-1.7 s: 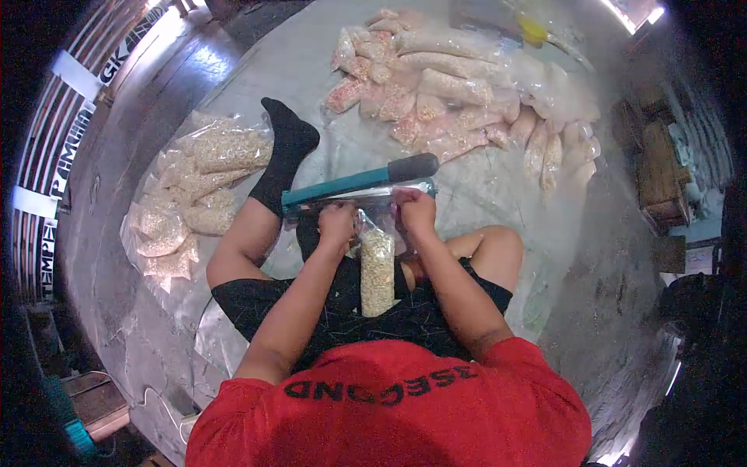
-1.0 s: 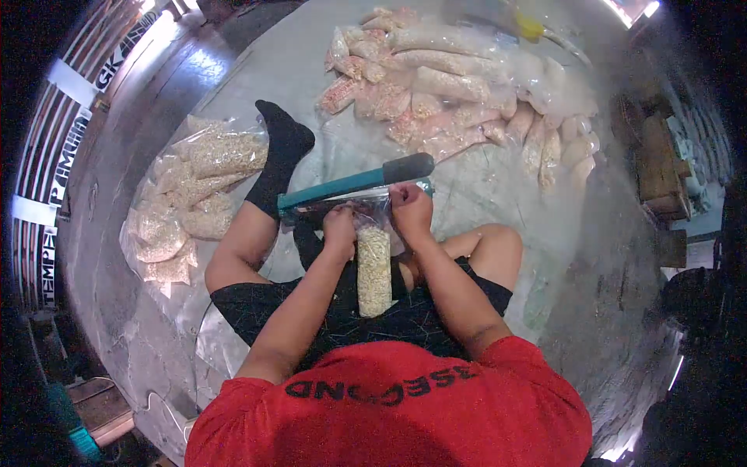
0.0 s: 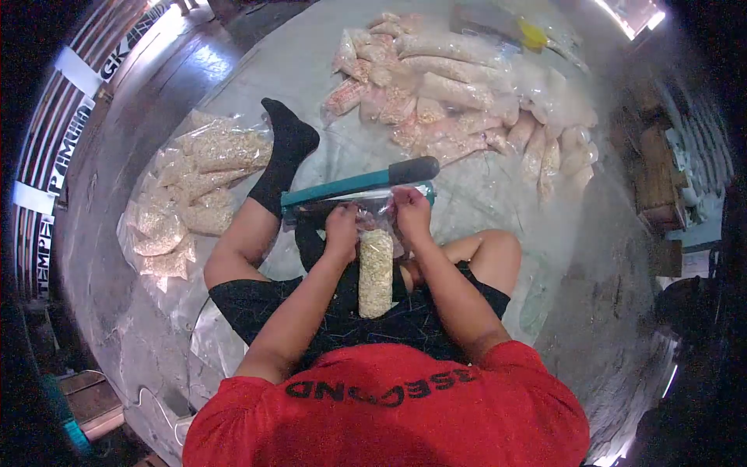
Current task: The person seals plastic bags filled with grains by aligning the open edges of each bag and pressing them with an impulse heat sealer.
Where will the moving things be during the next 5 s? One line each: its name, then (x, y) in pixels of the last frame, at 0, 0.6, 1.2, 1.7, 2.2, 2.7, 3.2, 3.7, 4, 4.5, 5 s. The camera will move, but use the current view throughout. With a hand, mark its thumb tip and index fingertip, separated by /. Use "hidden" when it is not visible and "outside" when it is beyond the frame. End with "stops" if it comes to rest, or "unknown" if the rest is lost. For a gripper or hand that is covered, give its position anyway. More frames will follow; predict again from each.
clear bag of grains: (376, 270) (375, 271) (376, 270) (375, 271) (377, 272) (381, 274) (394, 281) (394, 273) (391, 268) (378, 259) (353, 270)
left hand: (356, 203)/(362, 206) (357, 207)/(364, 208) (353, 205)/(360, 205) (353, 204)/(360, 203) (355, 205)/(361, 205) (355, 208)/(361, 209) (345, 224)/(353, 224) (347, 214)/(361, 218) (361, 216)/(375, 220) (375, 230)/(382, 230) (351, 270)/(346, 248)
right hand: (393, 189)/(391, 192) (404, 203)/(434, 178) (394, 200)/(393, 206) (396, 197)/(395, 208) (428, 182)/(440, 173) (411, 192)/(418, 183) (409, 193)/(415, 182) (411, 195)/(417, 185) (408, 194)/(413, 183) (410, 199)/(417, 176) (439, 265)/(447, 253)

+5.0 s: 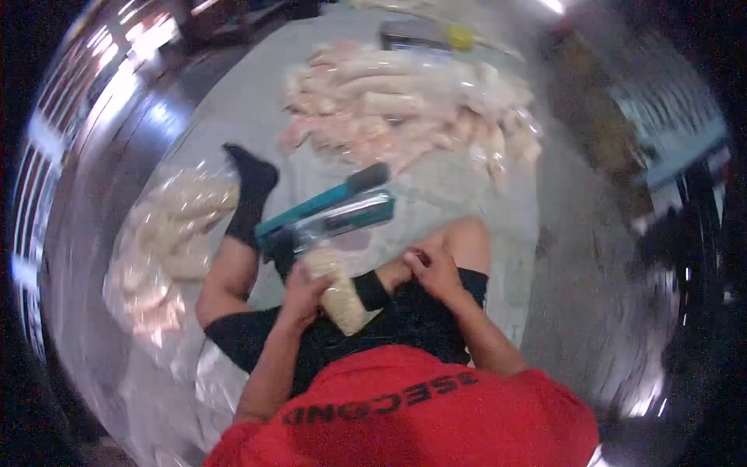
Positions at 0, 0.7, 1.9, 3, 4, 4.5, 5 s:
clear bag of grains: (335, 288) (194, 242) stops
clear bag of grains: (496, 158) (501, 157) (369, 306) (357, 292) (356, 277) stops
left hand: (331, 278)/(323, 260) (313, 263)/(296, 250) (362, 297)/(357, 296) (326, 250)/(324, 249) (323, 229)/(328, 226) stops
right hand: (410, 256)/(415, 245) (509, 176)/(512, 175) (372, 293)/(367, 282) (369, 234)/(367, 232) (355, 202)/(355, 205) (365, 196)/(367, 198) (371, 192)/(376, 182)

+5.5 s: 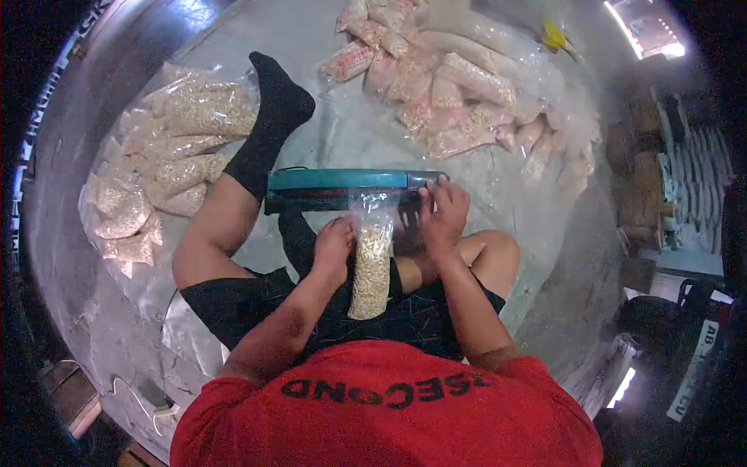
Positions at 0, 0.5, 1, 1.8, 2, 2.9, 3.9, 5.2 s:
clear bag of grains: (371, 266) (367, 258) (371, 266) (374, 275) (382, 277) hidden hidden hidden
clear bag of grains: (538, 156) (538, 156) (538, 156) (538, 156) (538, 156) (540, 181) (327, 276) (202, 199)
pair of clear grain bags: hidden hidden hidden hidden hidden (576, 149) (576, 147) (520, 176)
left hand: (345, 215)/(355, 215) (337, 214)/(347, 212) (344, 211)/(355, 211) (387, 280)/(347, 245) (391, 288)/(369, 249) (389, 251)/(378, 219) (347, 304)/(328, 277) (180, 160)/(154, 152)
right hand: (425, 193)/(431, 184) (424, 190)/(428, 183) (422, 193)/(428, 186) (441, 264)/(456, 246) (461, 256)/(468, 244) (549, 198)/(543, 194) (550, 145)/(579, 148) (524, 170)/(528, 170)

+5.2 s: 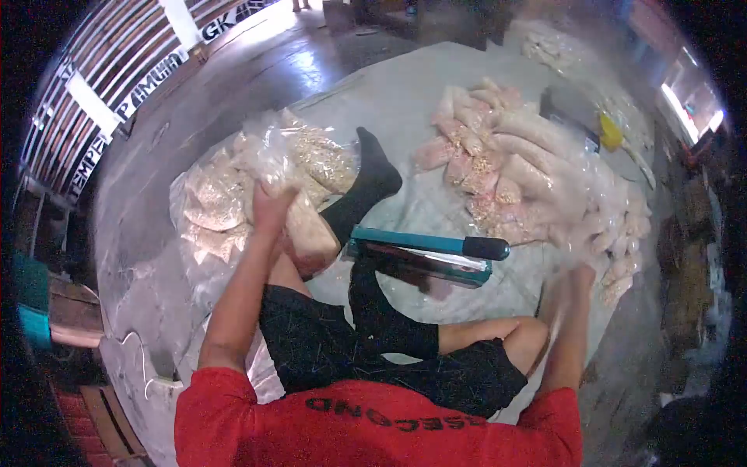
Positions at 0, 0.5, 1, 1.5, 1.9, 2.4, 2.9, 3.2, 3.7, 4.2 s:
clear bag of grains: (301, 222) (295, 191) (292, 186) (255, 181) (365, 367) (423, 390) (405, 376) (399, 386) (409, 386) (423, 359)
pair of clear grain bags: (568, 274) (562, 283) (558, 287) (558, 293) stops
left hand: (298, 186)/(277, 172) (293, 179)/(263, 162) (261, 137)/(252, 143) (240, 162)/(242, 162) (368, 322)/(361, 320) (407, 372)/(400, 366) (391, 339)/(382, 337) (404, 362)/(395, 356) (411, 356)/(399, 351) (420, 292)/(420, 290)
right hand: (571, 267)/(575, 268) (544, 271)/(563, 272) (566, 283)/(586, 293) (516, 272)/(523, 267) (411, 334)/(427, 320) (413, 379)/(431, 337) (451, 344)/(461, 328) (426, 363)/(428, 355) (453, 354)/(447, 345) (468, 304)/(463, 303)

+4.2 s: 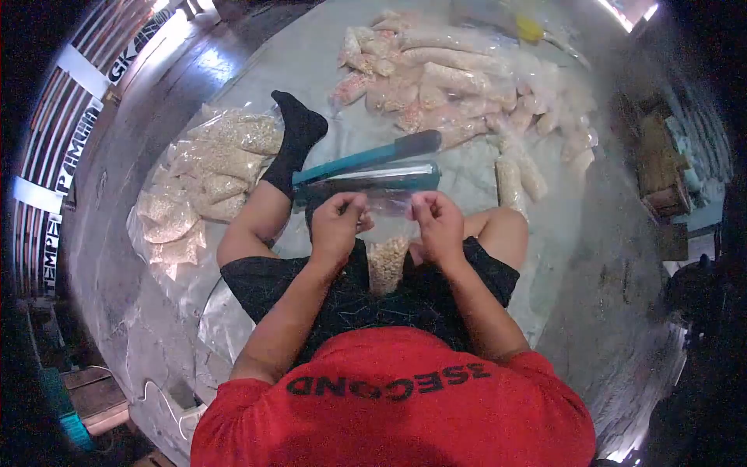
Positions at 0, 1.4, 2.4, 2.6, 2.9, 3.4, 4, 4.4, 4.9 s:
clear bag of grains: (386, 259) (383, 243) (379, 238) (379, 238) (376, 236) (381, 242) (380, 244) (383, 244) (362, 245)
left hand: (364, 200)/(365, 200) (359, 182)/(368, 180) (353, 205)/(357, 203) (346, 204)/(353, 205) (346, 200)/(354, 203) (348, 198)/(358, 200) (388, 235)/(359, 225) (397, 239)/(363, 221) (376, 255)/(345, 224)
right hand: (417, 196)/(413, 200) (398, 167)/(403, 168) (418, 170)/(423, 157) (417, 170)/(422, 158) (420, 170)/(422, 156) (420, 171)/(423, 156) (457, 166)/(470, 145) (472, 184)/(482, 181) (399, 283)/(391, 246)

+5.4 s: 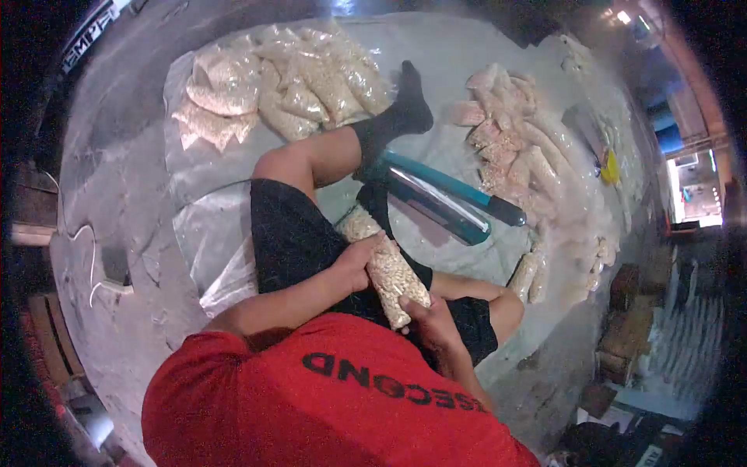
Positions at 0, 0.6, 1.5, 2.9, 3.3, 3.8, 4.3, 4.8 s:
clear bag of grains: (385, 269) (419, 256) (422, 274) (419, 283) (405, 284) (456, 268) (445, 274) (386, 200)
left hand: (378, 229)/(394, 241) (429, 225)/(431, 213) (446, 246)/(444, 244) (442, 256)/(436, 249) (388, 224)/(402, 231) (455, 284)/(451, 265) (449, 271)/(450, 268) (376, 157)/(363, 129)
right hand: (401, 298)/(399, 296) (423, 313)/(419, 301) (417, 325)/(410, 305) (418, 328)/(414, 310) (425, 334)/(416, 317) (462, 282)/(463, 256) (462, 272)/(459, 261) (492, 267)/(490, 260)

